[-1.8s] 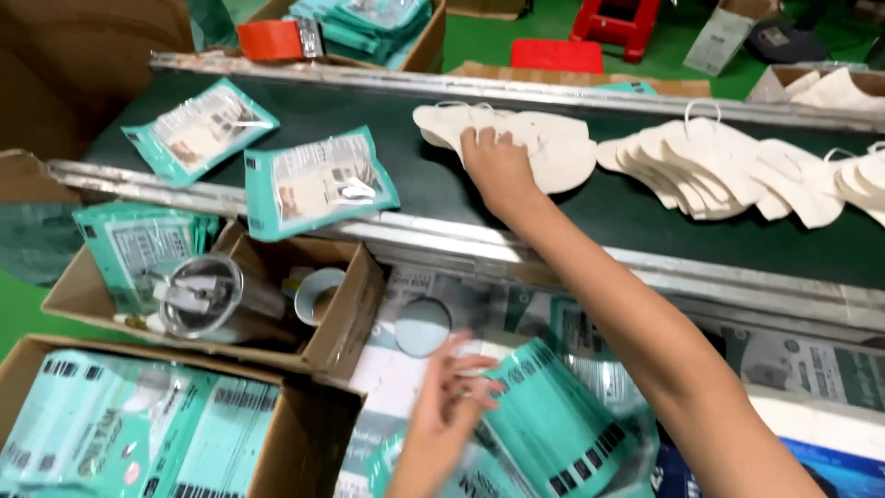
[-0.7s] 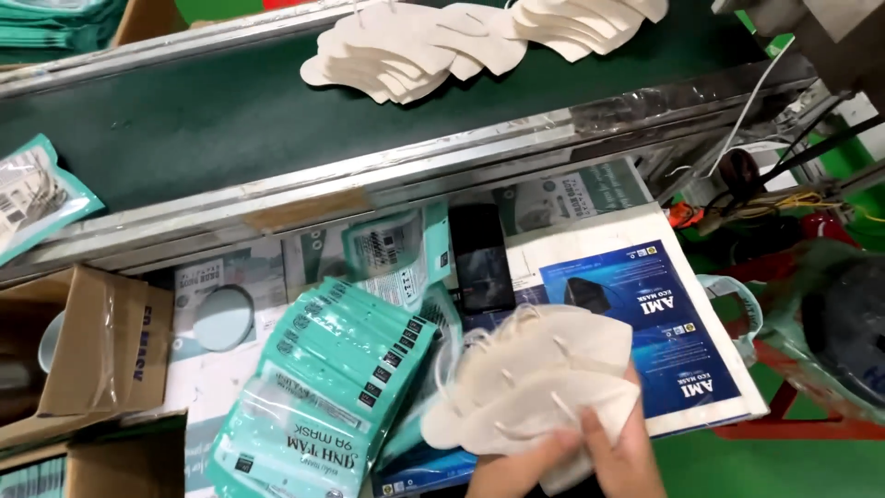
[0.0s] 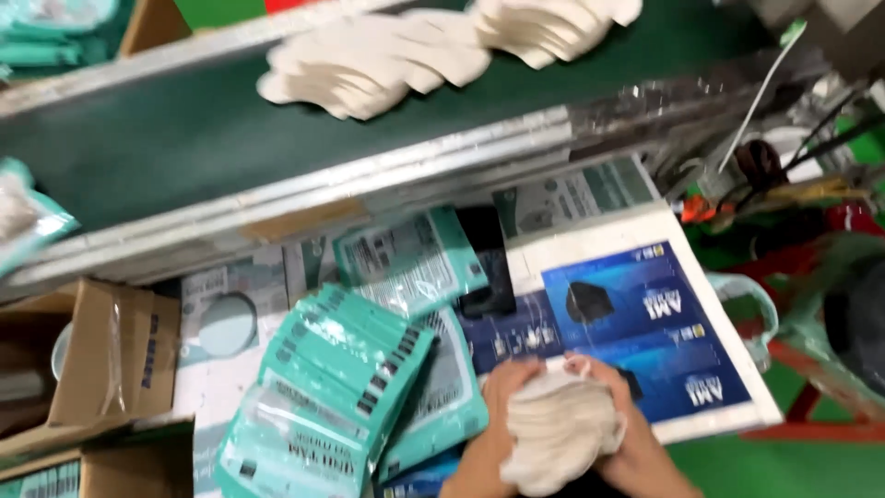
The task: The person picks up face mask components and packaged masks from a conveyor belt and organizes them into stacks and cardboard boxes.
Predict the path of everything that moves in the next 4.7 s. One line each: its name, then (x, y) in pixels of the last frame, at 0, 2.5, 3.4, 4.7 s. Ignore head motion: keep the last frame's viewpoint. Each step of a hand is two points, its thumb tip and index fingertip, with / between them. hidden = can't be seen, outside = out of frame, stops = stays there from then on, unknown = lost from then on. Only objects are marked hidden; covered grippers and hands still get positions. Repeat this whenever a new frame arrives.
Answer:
stack of white masks: (557, 429) (591, 401) (531, 420) hidden
teal mask pouch: (408, 260) (462, 322) (437, 335) outside
left hand: (558, 430)/(527, 368) (476, 441)/(485, 393) (503, 416)/(503, 382) outside
right hand: (566, 443)/(585, 373) (620, 493)/(640, 444) (550, 423)/(546, 397) (633, 494)/(621, 462)

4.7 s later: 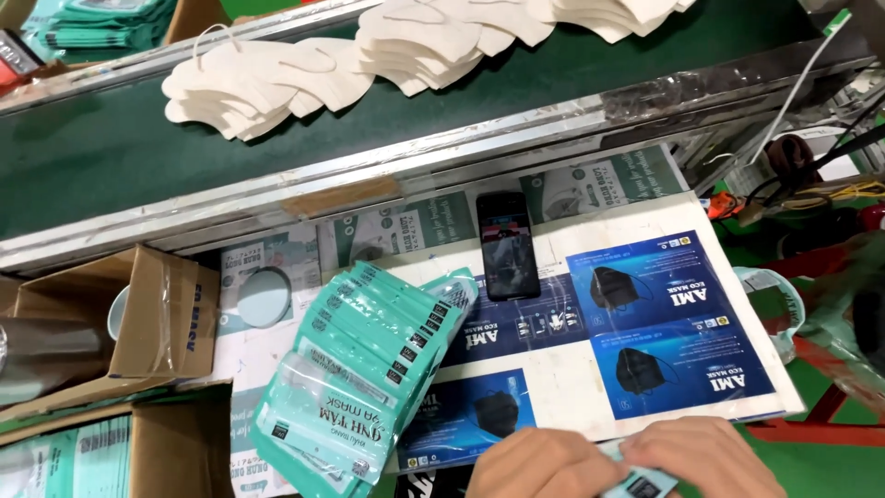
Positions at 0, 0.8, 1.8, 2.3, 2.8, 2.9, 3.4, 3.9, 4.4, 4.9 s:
teal mask pouch: (636, 479) (492, 456) outside outside stops
stack of white masks: (265, 86) (265, 86) (265, 86) (20, 102) outside (78, 299) (593, 344) (583, 358) (589, 351) (667, 355)
left hand: (623, 488)/(612, 469) (449, 495)/(443, 491) outside (99, 133)/(34, 140) (91, 274)/outside (167, 322)/outside (553, 347)/(536, 313) (565, 368)/(535, 307) (566, 401)/(540, 317) (556, 437)/(560, 395)
right hand: (654, 470)/(643, 439) (534, 444)/(518, 424) (122, 193)/(109, 146) (115, 198)/(101, 141) (149, 229)/(133, 114) (233, 283)/(204, 161) (621, 335)/(609, 318) (597, 356)/(591, 328) (587, 380)/(596, 325) (628, 381)/(631, 342)

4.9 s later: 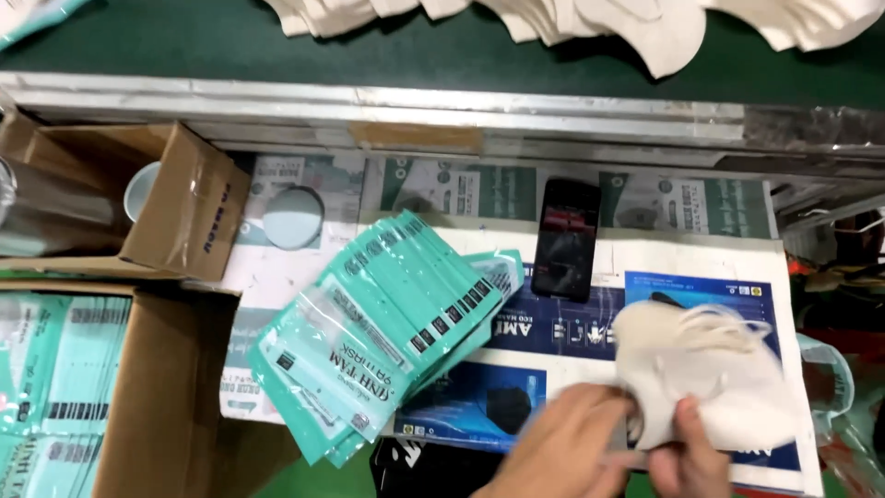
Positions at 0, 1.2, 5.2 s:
stack of white masks: (705, 376) (679, 427) hidden
teal mask pouch: (492, 284) (602, 295) (510, 307)
left hand: (612, 453)/(632, 410) (576, 379)/(601, 356) (171, 357)/(204, 320)
right hand: (682, 401)/(689, 359) (681, 489)/(716, 440) (538, 287)/(534, 282)

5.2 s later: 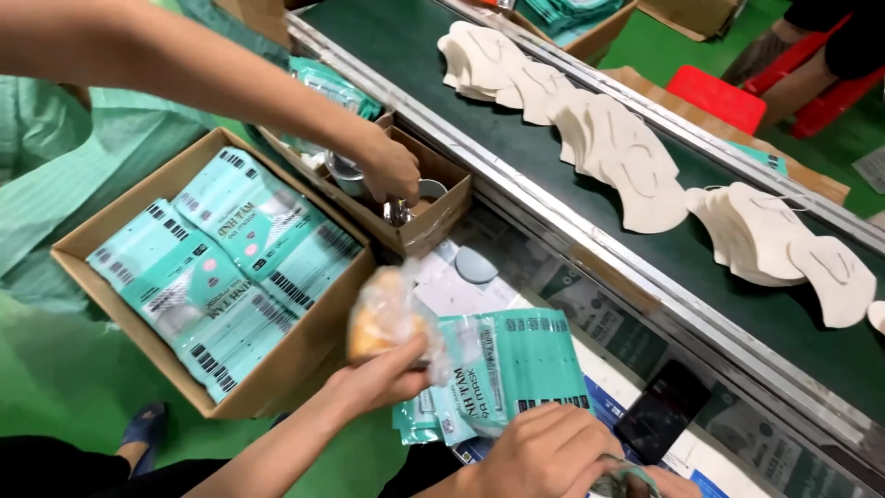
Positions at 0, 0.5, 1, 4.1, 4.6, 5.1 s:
teal mask pouch: (622, 481) (612, 458) (620, 457) (407, 86) stops
stack of white masks: (615, 155) (615, 155) (615, 155) (542, 212) (577, 390) outside
left hand: (403, 341)/(434, 332) (582, 416)/(576, 414) (559, 449)/(556, 413) unknown

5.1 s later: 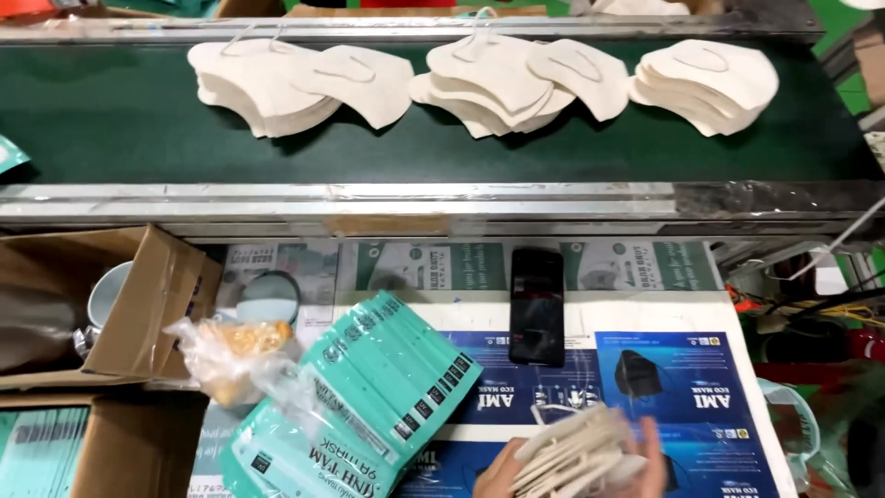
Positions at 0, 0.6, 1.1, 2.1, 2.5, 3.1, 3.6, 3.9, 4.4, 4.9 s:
stack of white masks: (574, 454) (569, 467) (564, 431) (593, 485) (572, 456) (511, 452) (448, 464) stops
stack of empty teal pouches: (353, 401) (353, 401) (353, 401) (353, 401) (353, 401) (342, 415) (311, 439) (337, 436) (291, 458) (302, 469)
left hand: outside/(548, 484) (538, 485)/(530, 428) (554, 471)/(557, 433) (578, 487)/(552, 421) outside/(563, 461) (292, 497)/(245, 472) (284, 492)/(238, 461) outside/(148, 486) (261, 454)/(225, 429) (227, 469)/(211, 445)
right hand: (650, 437)/(629, 415) (592, 472)/(608, 417) (589, 469)/(592, 424) (581, 494)/(592, 432) (581, 476)/(586, 437) (568, 440)/(629, 380) outside/(521, 466) outside outside/(311, 461) outside/(287, 465)

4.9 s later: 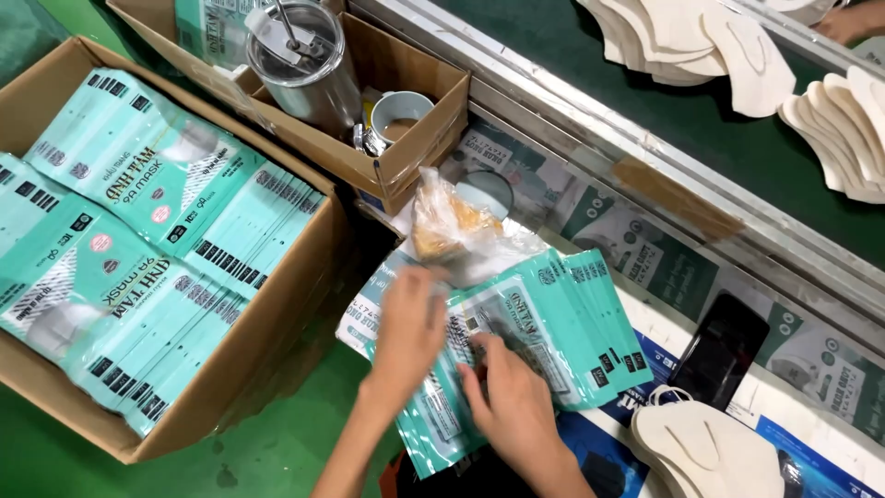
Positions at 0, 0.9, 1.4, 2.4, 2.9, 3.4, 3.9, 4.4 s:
pastry in clear plastic bag: (451, 224) (441, 222) (421, 226) (195, 9) (221, 67) stops
stack of empty teal pouches: (514, 349) (529, 365) (529, 365) (529, 365) (539, 391) (558, 429) (547, 401) (537, 408)
left hand: (442, 303)/(444, 275) (395, 237)/(440, 229) (415, 265)/(407, 222) (215, 66)/(140, 28) (443, 391)/(441, 349) (470, 385)/(459, 328) (467, 359)/(478, 316) (456, 345)/(462, 314)
right hand: (466, 368)/(481, 334) (470, 374)/(483, 348) (464, 385)/(481, 356) (472, 365)/(474, 341) (472, 366)/(479, 334) (491, 421)/(508, 392) (487, 387)/(496, 381) (468, 377)/(481, 341)

